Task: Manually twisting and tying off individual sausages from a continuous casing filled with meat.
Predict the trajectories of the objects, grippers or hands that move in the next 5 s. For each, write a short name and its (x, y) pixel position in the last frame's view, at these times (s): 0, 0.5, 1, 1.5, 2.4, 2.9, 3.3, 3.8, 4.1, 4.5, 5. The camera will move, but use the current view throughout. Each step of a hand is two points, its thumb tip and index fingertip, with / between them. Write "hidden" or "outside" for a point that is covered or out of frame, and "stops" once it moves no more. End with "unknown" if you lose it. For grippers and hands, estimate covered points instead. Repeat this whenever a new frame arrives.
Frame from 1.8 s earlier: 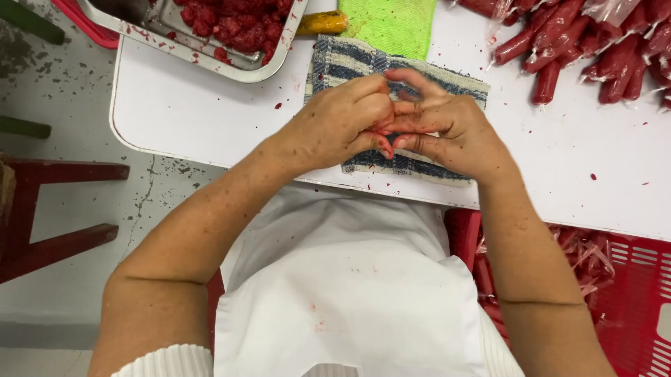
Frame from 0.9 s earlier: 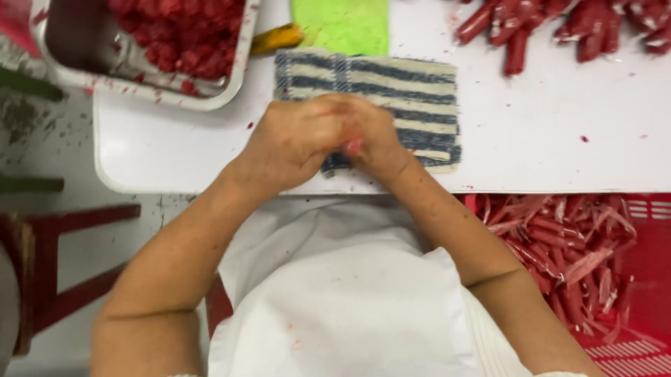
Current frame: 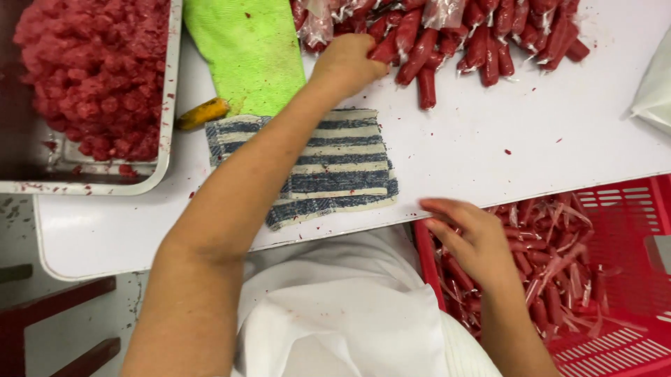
red sausage in clear casing: (384, 49) (324, 200) (287, 212) (252, 223) (139, 280) (139, 282) (125, 293) (229, 226) (238, 204) (279, 199) (281, 183)
left hand: (384, 71)/(378, 71) (304, 223)/(307, 179) (299, 222)/(280, 229) (275, 230)/(250, 238) (150, 282)/(156, 292) (150, 282)/(149, 305) (136, 297)/(148, 314) (201, 245)/(154, 191) (187, 159)/(213, 159) (272, 181)/(268, 191) (257, 219)/(294, 238)
right hand: (428, 223)/(422, 204) (396, 116)/(379, 143) (322, 193)/(285, 155) (267, 201)/(285, 208) (397, 15)/(404, 24) (73, 142)/outside (198, 223)/(131, 272) (234, 195)/(237, 211) (278, 164)/(267, 162) (303, 180)/(299, 205) (270, 229)/(270, 224)

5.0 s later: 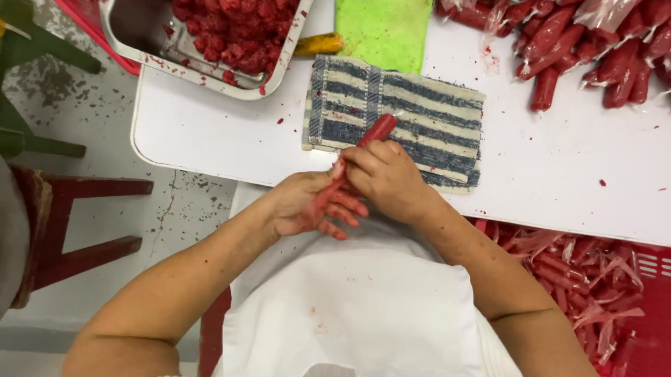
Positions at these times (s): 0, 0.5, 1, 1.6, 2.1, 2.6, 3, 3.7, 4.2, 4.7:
yellow-handled pricking tool: (318, 44) (318, 44) (318, 44) (318, 44) (414, 113) hidden hidden (343, 90) stops
red sausage in clear casing: (374, 134) (364, 222) (391, 89) (449, 141) (464, 137) (467, 136) (464, 136) (429, 136) (427, 137) (441, 193)
left hand: (340, 162)/(365, 192) (369, 191)/(376, 188) (398, 134)/(399, 150) (331, 65)/(371, 8) (411, 116)/(408, 120) (432, 136)/(441, 134) (430, 141)/(432, 130) (434, 161)/(421, 137) (425, 155)/(409, 109) (445, 186)/(453, 182)
right hand: (347, 176)/(347, 171) (407, 210)/(406, 210) (407, 116)/(403, 118) (476, 141)/(475, 144) (492, 136)/(496, 133) (491, 135)/(488, 138) (495, 136)/(498, 135) (429, 153)/(418, 146) (434, 129)/(480, 95) (440, 195)/(419, 185)

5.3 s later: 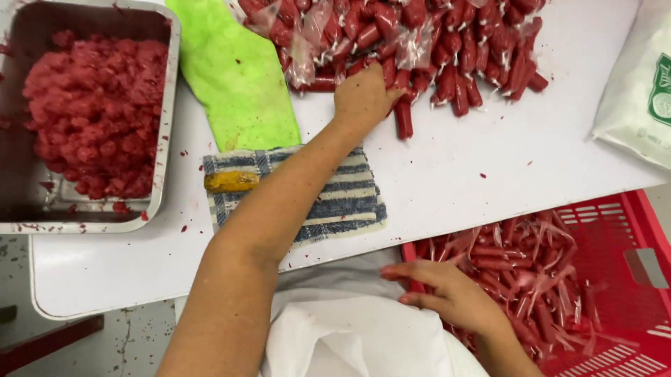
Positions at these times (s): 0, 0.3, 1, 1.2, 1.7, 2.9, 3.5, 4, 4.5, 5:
red sausage in clear casing: (387, 73) (352, 112) (289, 225) (274, 244) (237, 280) (186, 282) (256, 227) (297, 216) (287, 220) (267, 225)
left hand: (408, 91)/(379, 87) (356, 119)/(352, 134) (297, 236)/(289, 241) (296, 247)/(272, 259) (239, 297)/(227, 308) (199, 263)/(205, 265) (233, 188)/(242, 200) (130, 211)/(152, 189) (249, 251)/(281, 262) (261, 200)/(269, 191)
right hand: (400, 300)/(383, 272) (399, 176)/(360, 159) (306, 213)/(321, 145) (287, 234)/(277, 220) (256, 238)/(282, 243) (184, 221)/(199, 235) (282, 198)/(277, 212) (302, 210)/(289, 227) (268, 245)/(266, 242) (280, 221)/(270, 231)

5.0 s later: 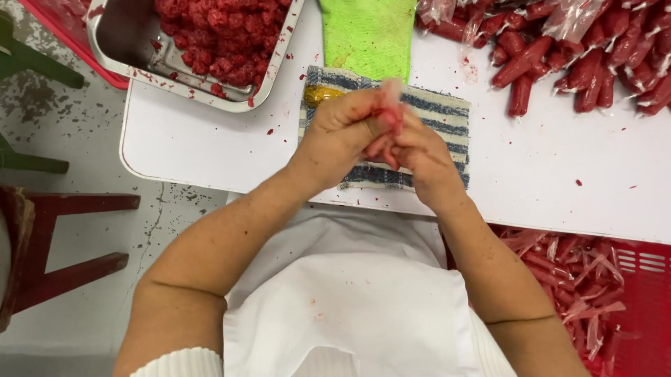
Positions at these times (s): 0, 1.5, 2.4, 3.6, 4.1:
yellow-handled pricking tool: (325, 95) (325, 95) (339, 114) (320, 101) (320, 101)
red sausage in clear casing: (380, 147) (366, 122) (416, 134) (396, 144) (382, 137)
left hand: (389, 117)/(402, 111) (377, 149)/(379, 166) (333, 110)/(332, 103) (400, 164)/(405, 129) (392, 172)/(390, 142)
right hand: (391, 149)/(374, 156) (391, 143)/(383, 155) (436, 134)/(443, 128) (401, 145)/(393, 145) (394, 133)/(399, 122)

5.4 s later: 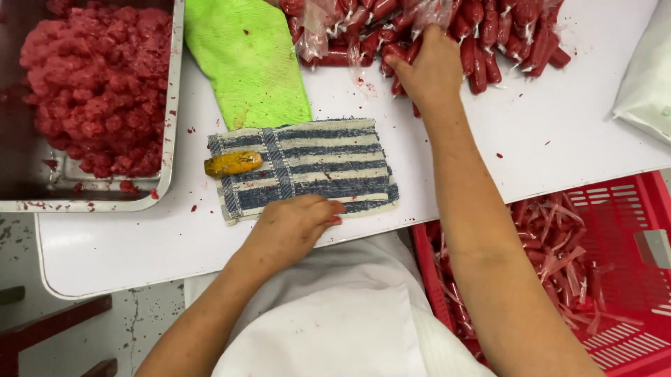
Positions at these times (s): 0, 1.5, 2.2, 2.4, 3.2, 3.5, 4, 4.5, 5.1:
red sausage in clear casing: (407, 65) (299, 220) (251, 260) (231, 269) (38, 370) (124, 302) (264, 244) (302, 219) (305, 278)
left hand: (334, 219)/(340, 210) (322, 217)/(318, 213) (304, 255)/(273, 258) (281, 275)/(250, 272) (133, 341)/(160, 326) (221, 222)/(229, 242) (297, 196)/(313, 194) (285, 207)/(279, 190) (294, 261)/(293, 263)
right hand: (383, 57)/(420, 44) (337, 189)/(318, 168) (298, 212)/(317, 217) (295, 210)/(322, 212) (165, 33)/outside (187, 215)/(170, 205) (300, 218)/(296, 228) (335, 192)/(336, 203) (325, 272)/(324, 278)

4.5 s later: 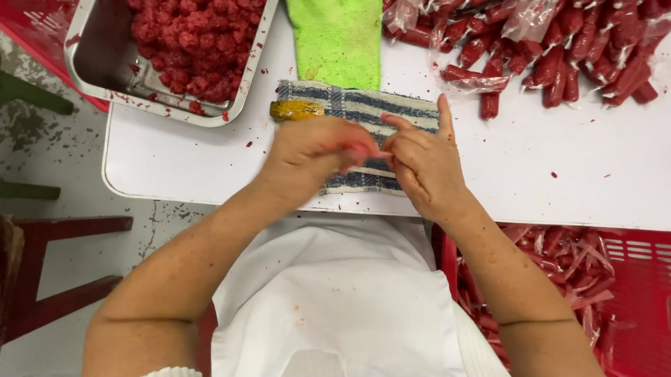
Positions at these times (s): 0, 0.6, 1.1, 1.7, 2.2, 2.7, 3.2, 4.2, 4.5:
red sausage in clear casing: (386, 157) (362, 226) (352, 128) (364, 167) (366, 165) (370, 155) hidden hidden hidden
red sausage in clear casing: (472, 79) (472, 79) (472, 79) (472, 79) (472, 79) (472, 79) (469, 79) (395, 137) (367, 168)
left hand: (359, 150)/(362, 130) (339, 213)/(336, 216) (379, 160)/(383, 168) (376, 189)/(362, 160) (378, 196)/(372, 172) (373, 154)/(372, 155) (451, 103)/(452, 90) (401, 155)/(394, 122) (368, 174)/(352, 176)
right hand: (399, 157)/(394, 169) (370, 228)/(365, 236) (381, 139)/(379, 144) (376, 167)/(366, 176) (373, 163)/(373, 153) (365, 157)/(379, 141) (490, 282)/(482, 258) (439, 116)/(439, 96) (387, 167)/(354, 143)

